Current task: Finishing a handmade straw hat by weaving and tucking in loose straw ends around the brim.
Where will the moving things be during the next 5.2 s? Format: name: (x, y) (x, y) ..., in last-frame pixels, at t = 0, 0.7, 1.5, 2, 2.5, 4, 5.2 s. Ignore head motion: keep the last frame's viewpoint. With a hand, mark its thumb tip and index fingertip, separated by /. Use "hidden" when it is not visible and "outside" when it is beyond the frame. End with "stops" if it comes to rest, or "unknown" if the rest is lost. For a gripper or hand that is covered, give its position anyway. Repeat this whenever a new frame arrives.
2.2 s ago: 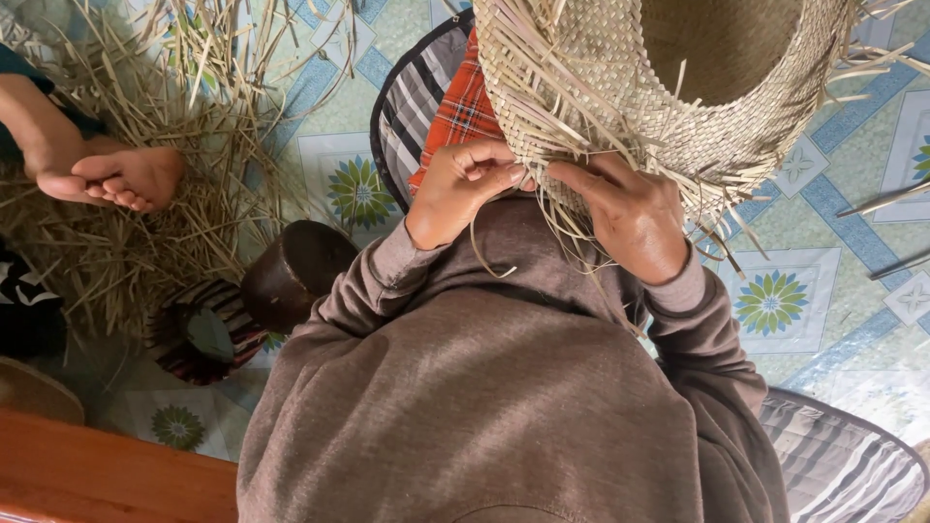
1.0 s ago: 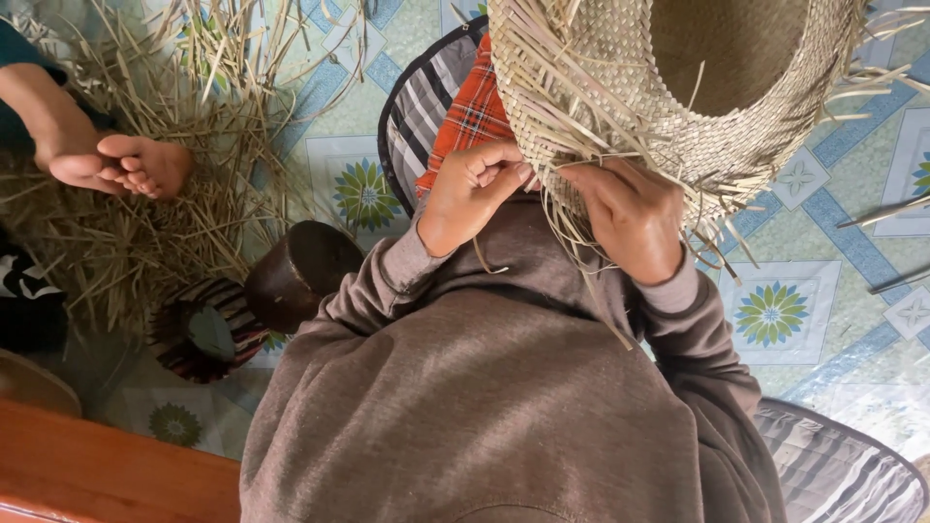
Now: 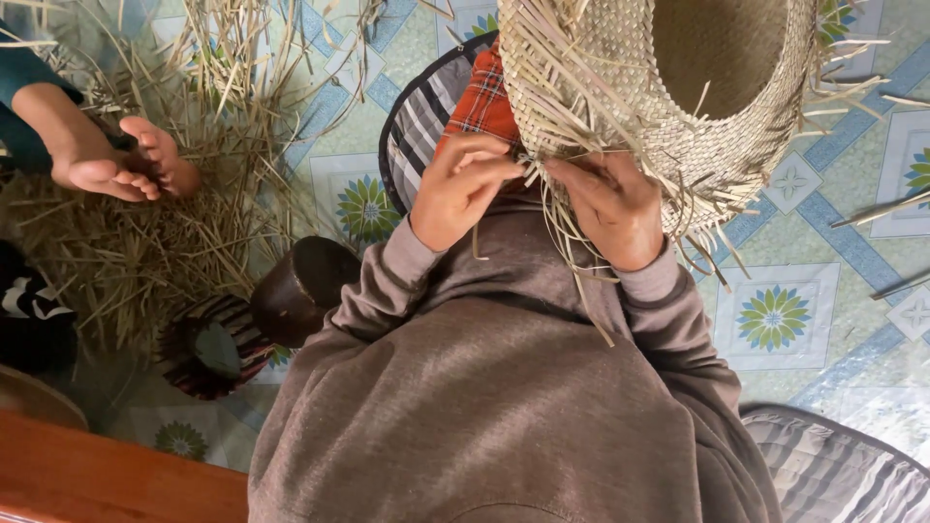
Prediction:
woven straw hat: (661, 90) (655, 62) (658, 74) (657, 79) (651, 83) (652, 88) (656, 68)
left hand: (501, 168)/(520, 167) (523, 188)/(526, 192) (516, 189)/(529, 176) (524, 172)/(521, 162) (527, 167)/(520, 166) (498, 145)/(492, 155) (494, 157)/(480, 97)
right hand: (569, 170)/(548, 161) (560, 172)/(562, 170) (562, 167)/(564, 160) (562, 168)/(565, 162) (559, 167)/(554, 162) (637, 166)/(578, 145) (541, 161)/(563, 155)

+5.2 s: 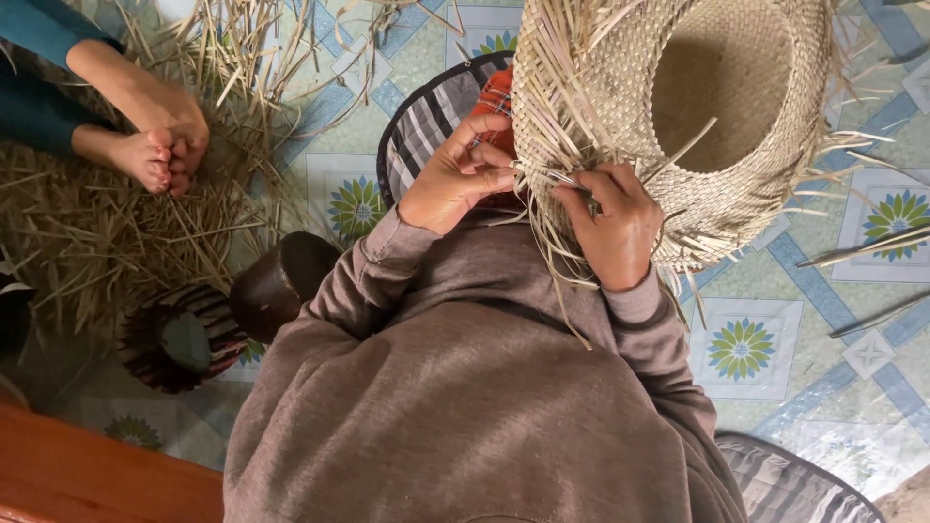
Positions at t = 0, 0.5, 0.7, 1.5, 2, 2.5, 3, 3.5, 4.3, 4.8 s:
woven straw hat: (671, 113) (683, 108) (684, 101) (695, 106) (695, 109) (703, 109) (705, 118) (696, 122) (698, 107) (681, 101)
left hand: (510, 177)/(503, 119) (528, 173)/(532, 146) (537, 185)/(535, 155) (511, 161)/(522, 151) (493, 149)/(495, 138) (523, 175)/(524, 149) (520, 170)/(526, 158) (514, 174)/(519, 160) (525, 180)/(511, 154) (553, 164)/(545, 151)
right hand: (556, 185)/(578, 182) (557, 177)/(576, 179) (559, 179)/(575, 180) (550, 182)/(568, 180) (546, 180)/(567, 181) (556, 182)/(574, 182) (557, 185)/(577, 186) (561, 187)/(579, 188) (573, 193)/(585, 193) (577, 186)/(586, 190)

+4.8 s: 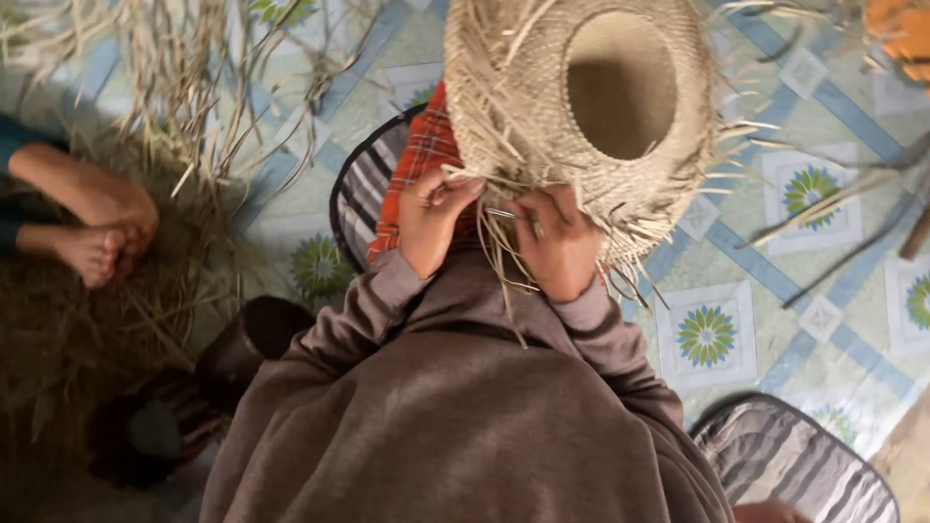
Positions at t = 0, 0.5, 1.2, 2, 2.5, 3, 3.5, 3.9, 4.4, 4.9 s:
woven straw hat: (584, 113) (570, 114) (576, 110) (581, 122) (588, 120) (586, 107) (589, 125) (582, 123) (599, 118) (598, 134)
small metal tool: (503, 214) (532, 215) (539, 214) (532, 212) (529, 213) (519, 214) (520, 210) (520, 211) (537, 209) (536, 213)
left hand: (488, 187)/(478, 176) (473, 193)/(459, 181) (444, 195)/(438, 191) (454, 195)/(452, 187) (448, 196)/(446, 194) (438, 189)/(431, 186) (464, 206)/(453, 188) (442, 190)/(446, 184) (459, 201)/(461, 184) (460, 204)/(459, 200)
right hand: (512, 203)/(520, 205) (533, 206)/(539, 211) (523, 204)/(535, 204) (521, 206)/(533, 206) (517, 212)/(531, 213) (511, 204)/(520, 211) (508, 209)/(520, 213) (510, 212)/(522, 213) (525, 202)/(537, 205) (527, 209)/(539, 214)

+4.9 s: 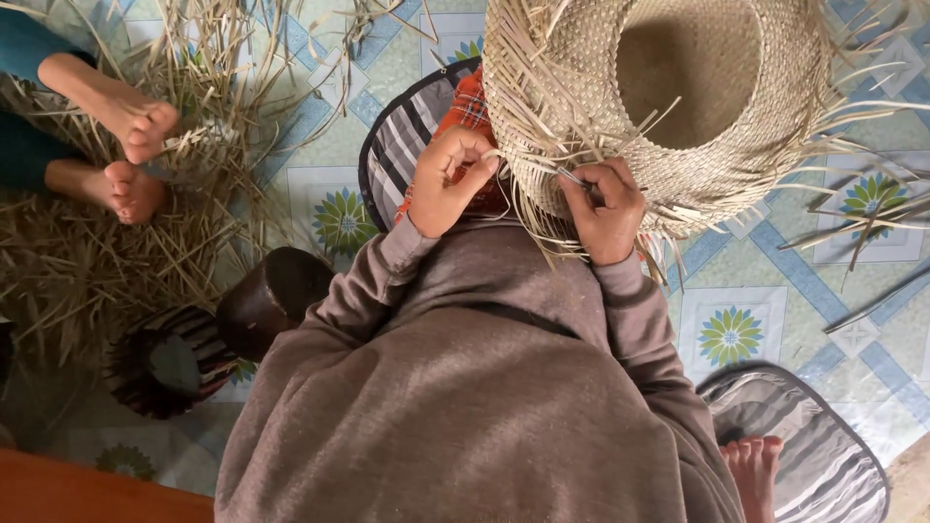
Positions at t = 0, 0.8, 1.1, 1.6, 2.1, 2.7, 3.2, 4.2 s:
woven straw hat: (657, 99) (654, 102) (644, 95) (646, 91) (642, 90) (643, 95) (643, 98) (612, 98)
small metal tool: (573, 179) (577, 187) (579, 191) (581, 191) (601, 188) (593, 190) (597, 191) (643, 219)
left hand: (495, 159)/(495, 154) (510, 158)/(503, 155) (519, 159)/(512, 149) (521, 161)/(514, 160) (502, 158)/(499, 150) (500, 152)/(491, 139) (492, 147)/(492, 145) (489, 150)/(493, 169)
right hand: (564, 174)/(575, 180) (573, 181)/(577, 184) (580, 178)/(585, 183) (580, 178)/(585, 186) (598, 183)/(604, 191) (586, 190)/(597, 194) (588, 194)/(598, 198) (619, 209)/(631, 207)

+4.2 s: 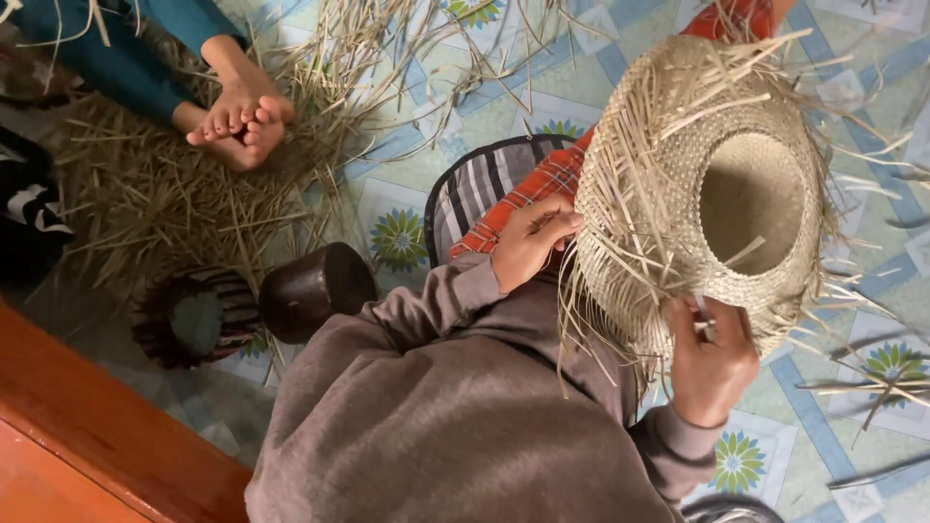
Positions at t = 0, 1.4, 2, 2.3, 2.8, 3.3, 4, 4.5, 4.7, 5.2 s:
woven straw hat: (700, 200) (720, 245) (728, 230) (731, 212) (730, 207) (722, 226) (724, 221) (727, 232) (725, 230) (732, 240)
left hand: (582, 214)/(579, 231) (599, 236)/(595, 256) (605, 249)/(599, 257) (594, 252)/(584, 243) (592, 259)/(579, 254) (604, 264)/(584, 260) (605, 257)/(583, 262) (599, 249)/(601, 259) (595, 251)/(598, 257) (607, 257)/(608, 263)
right hand: (680, 298)/(692, 299) (655, 278)/(636, 266) (653, 277)/(633, 267) (654, 281)/(637, 269) (636, 280)/(628, 273) (619, 278)/(613, 269) (631, 280)/(615, 268) (638, 287)/(629, 276) stops

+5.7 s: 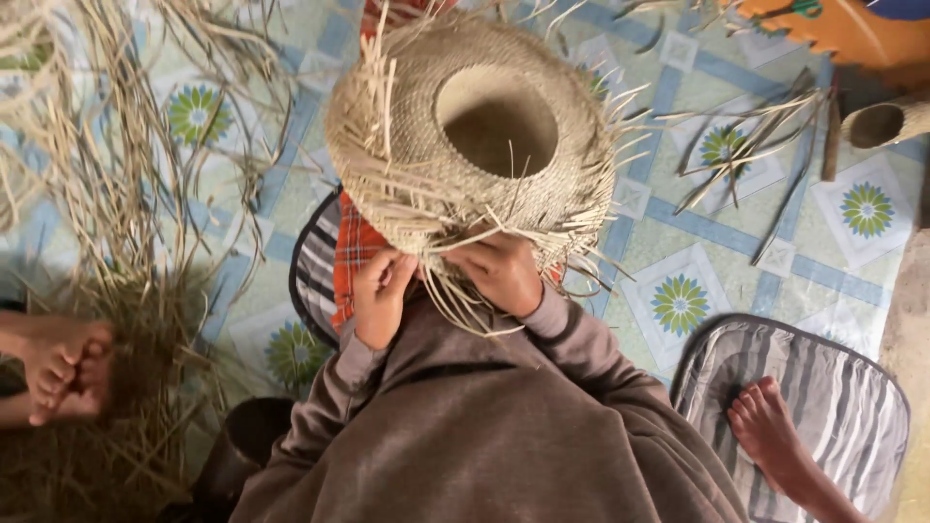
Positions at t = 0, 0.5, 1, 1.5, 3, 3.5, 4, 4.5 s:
woven straw hat: (472, 145) (476, 147) (488, 141) (487, 144) (469, 170) (440, 163) (449, 160) (456, 163)
left hand: (414, 257)/(420, 267) (413, 261)/(422, 268) (421, 255)/(413, 269) (423, 254)/(412, 259) (333, 261)/(349, 249) (382, 251)/(390, 246) (387, 251)/(395, 250) (394, 259)/(394, 257)
right hand: (453, 255)/(447, 255) (452, 256)/(450, 258) (443, 257)/(443, 256) (439, 261)/(440, 257) (455, 239)/(438, 230) (440, 259)/(422, 249) stops

